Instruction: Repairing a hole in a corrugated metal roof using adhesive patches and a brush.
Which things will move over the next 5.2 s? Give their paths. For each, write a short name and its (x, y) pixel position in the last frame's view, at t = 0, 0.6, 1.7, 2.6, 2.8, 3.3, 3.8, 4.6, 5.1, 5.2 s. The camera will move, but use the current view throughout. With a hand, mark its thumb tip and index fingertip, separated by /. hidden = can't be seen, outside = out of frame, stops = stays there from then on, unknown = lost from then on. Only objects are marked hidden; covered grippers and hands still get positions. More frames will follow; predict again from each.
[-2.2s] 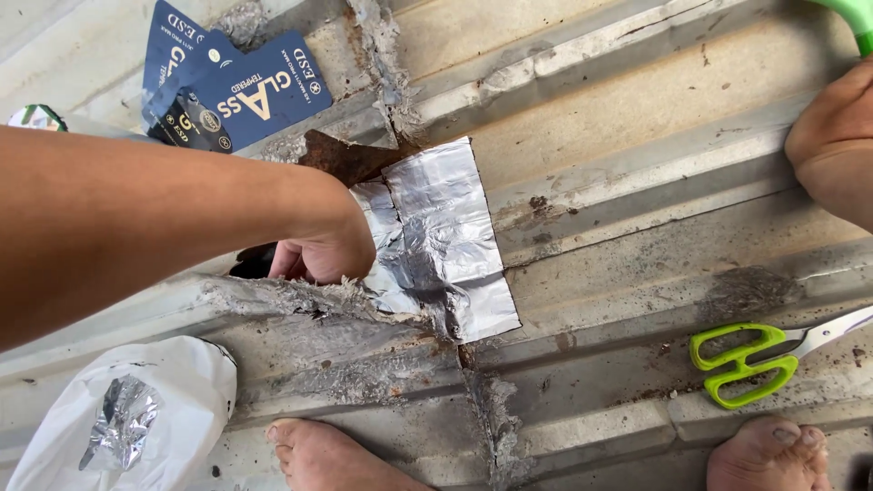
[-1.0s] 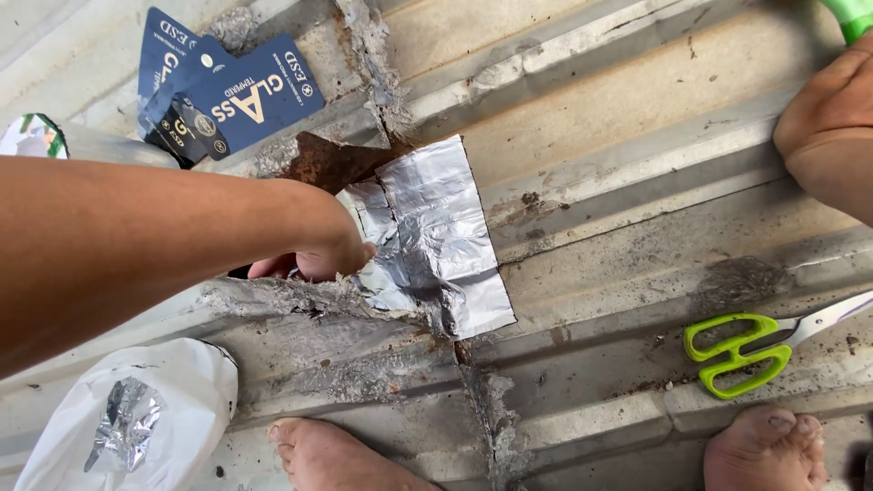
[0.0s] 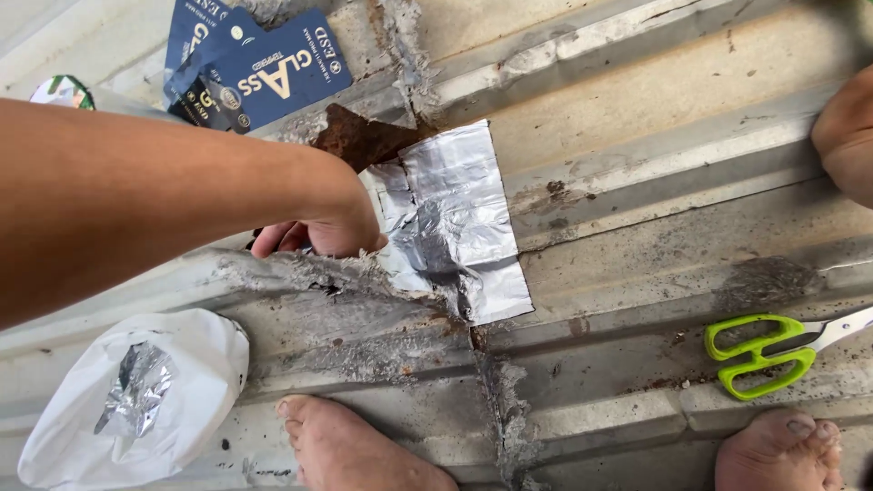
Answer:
green-handled paintbrush: (863, 10) outside outside outside outside outside hidden hidden (705, 88) (587, 144)
gray sealant-crusted roof flap: (334, 277) (334, 277) (334, 277) (334, 277) (334, 277) (334, 277) (334, 277) (334, 277) (308, 310) (304, 305)
left hand: (342, 262)/(348, 257) (377, 255)/(362, 248) (315, 252)/(311, 261) (380, 248)/(396, 236) (392, 236)/(415, 212) (393, 242)/(397, 231) (349, 247)/(365, 239) (341, 233)/(379, 191) (229, 319)/(309, 255) (223, 333)/(299, 267)
right hand: (785, 427)/(790, 422) (796, 439)/(804, 439) (771, 423)/(804, 414) (770, 414)/(793, 405) (777, 408)/(797, 396) (707, 398)/(720, 389) (674, 400)/(684, 391) unknown

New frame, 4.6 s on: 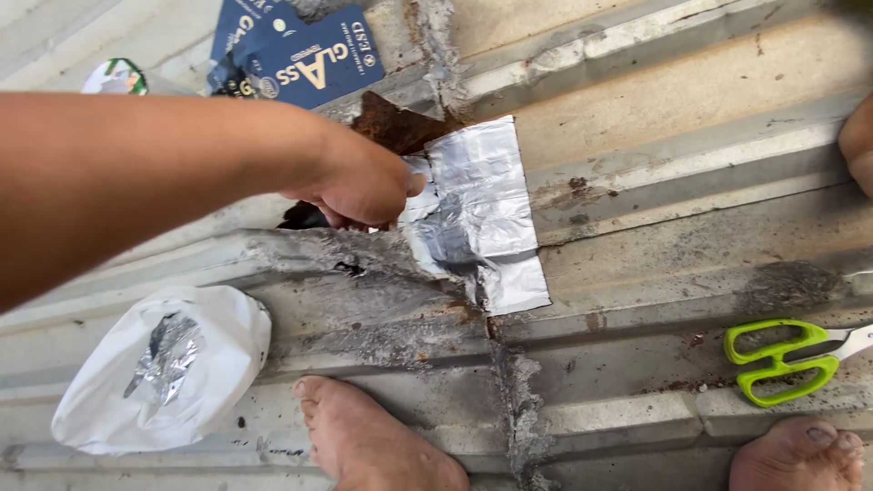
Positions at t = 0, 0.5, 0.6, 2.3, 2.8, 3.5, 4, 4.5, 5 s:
green-handled paintbrush: hidden (710, 125) (593, 172) (440, 174) (361, 196) (357, 197) (363, 208) (344, 209) (349, 201)
gray sealant-crusted roof flap: (362, 255) (350, 276) (347, 271) (321, 278) (316, 284) (314, 290) stops
left hand: (381, 213)/(415, 182) (272, 282)/(350, 231) (264, 296)/(339, 242) (229, 269)/(267, 259) (229, 276)/(266, 268) (227, 273)/(260, 271) (229, 276)/(260, 268) stops

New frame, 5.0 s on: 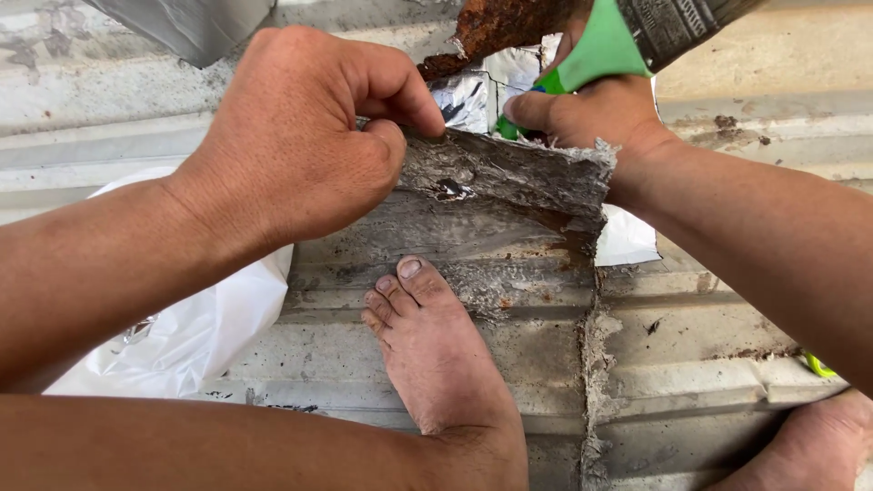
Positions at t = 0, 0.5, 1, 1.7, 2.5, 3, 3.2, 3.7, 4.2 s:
green-handled paintbrush: (607, 41) (602, 40) (599, 48) (615, 33) outside (788, 14) (756, 32) stops
left hand: (382, 125)/(426, 128) (377, 126)/(425, 132) (374, 123)/(418, 126) (377, 131)/(424, 136) (370, 128)/(419, 127) (373, 133)/(420, 138) (373, 136)/(420, 138) (367, 133)/(418, 138) (362, 138)/(415, 143)
right hand: (511, 114)/(547, 71) (509, 109)/(536, 47) (508, 116)/(545, 77) (530, 106)/(569, 61) (704, 49)/(730, 36) (758, 64)/(788, 29) (629, 117)/(605, 116) (564, 177)/(561, 133) (555, 126)/(550, 111)

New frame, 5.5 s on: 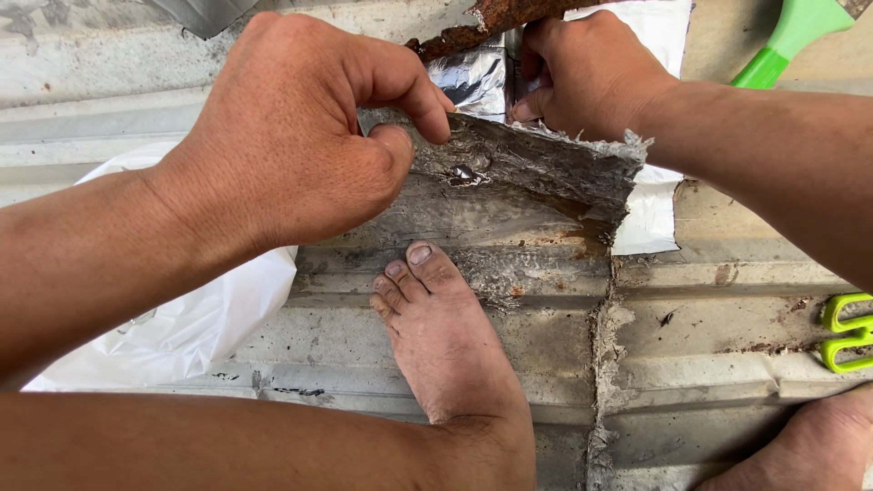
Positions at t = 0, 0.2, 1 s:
gray sealant-crusted roof flap: (516, 160) (514, 154) (497, 148)
right hand: (518, 116)/(536, 78) (515, 117)/(534, 85) (556, 152)/(510, 72)

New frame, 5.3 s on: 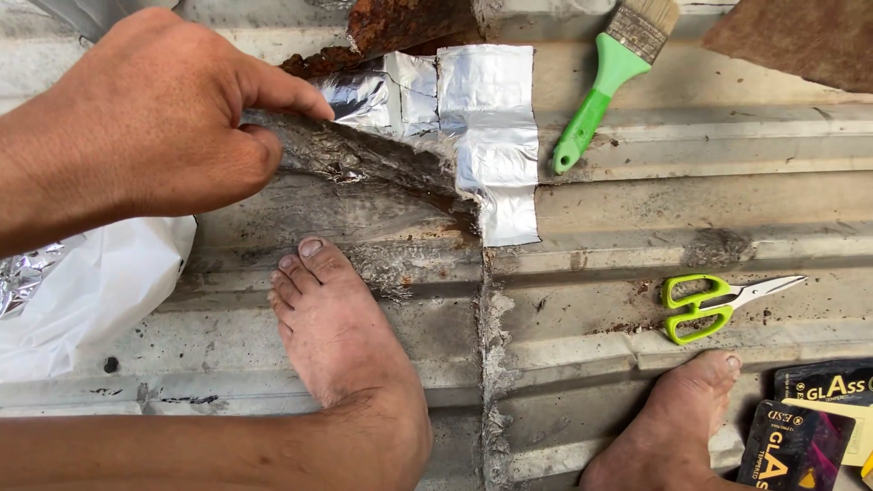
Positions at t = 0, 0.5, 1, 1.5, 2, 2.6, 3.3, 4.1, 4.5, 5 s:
rusty flat metal sheet: hidden hidden (632, 101) (563, 88) (530, 123) (532, 129) (527, 140) (522, 141) (504, 130) (468, 123)
gray sealant-crusted roof flap: (375, 157) (374, 173) (383, 167) (387, 168) (391, 170) (397, 162) (409, 171) (414, 167) (420, 177) (426, 184)
left hand: (252, 139)/(308, 109) (244, 155)/(306, 125) (247, 150)/(318, 123) (253, 154)/(329, 127) (263, 158)/(336, 130) (285, 142)/(348, 121) (289, 161)/(348, 174) (292, 158)/(350, 163) (295, 161)/(355, 153) (306, 172)/(349, 160)

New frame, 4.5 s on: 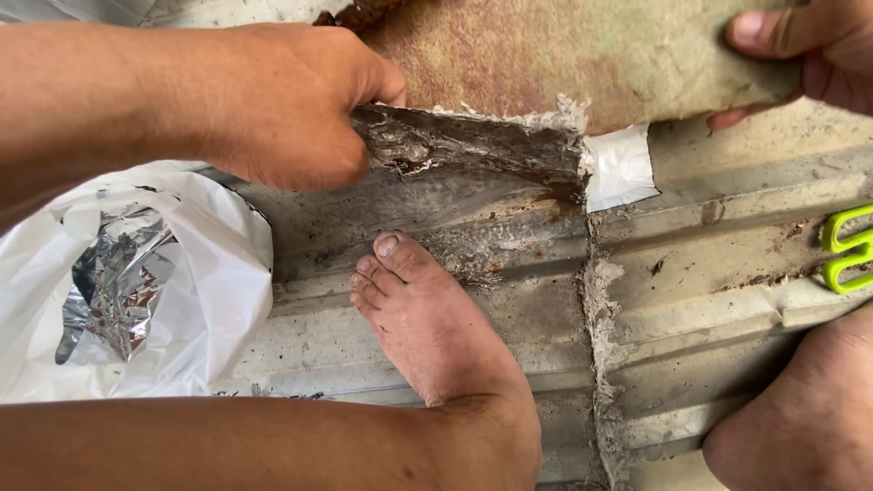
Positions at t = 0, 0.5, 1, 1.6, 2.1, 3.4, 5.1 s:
rusty flat metal sheet: (559, 55) (516, 58) (472, 61) (439, 71) (434, 62) (436, 27) (426, 39)
gray sealant-crusted roof flap: (471, 143) (479, 151) (470, 147) (463, 152) (462, 147) (453, 112) (444, 128)
left hand: (328, 155)/(391, 127) (342, 165)/(385, 138) (361, 172)/(368, 139) (353, 164)/(353, 133) (356, 159)/(350, 132) (366, 123)/(364, 98) (299, 141)/(344, 95)
right hand: (733, 22)/outside (644, 38)/(609, 24) (538, 68)/(532, 76) (501, 64)/(529, 88) (490, 83)/(493, 94) (465, 72)/(477, 91) unknown

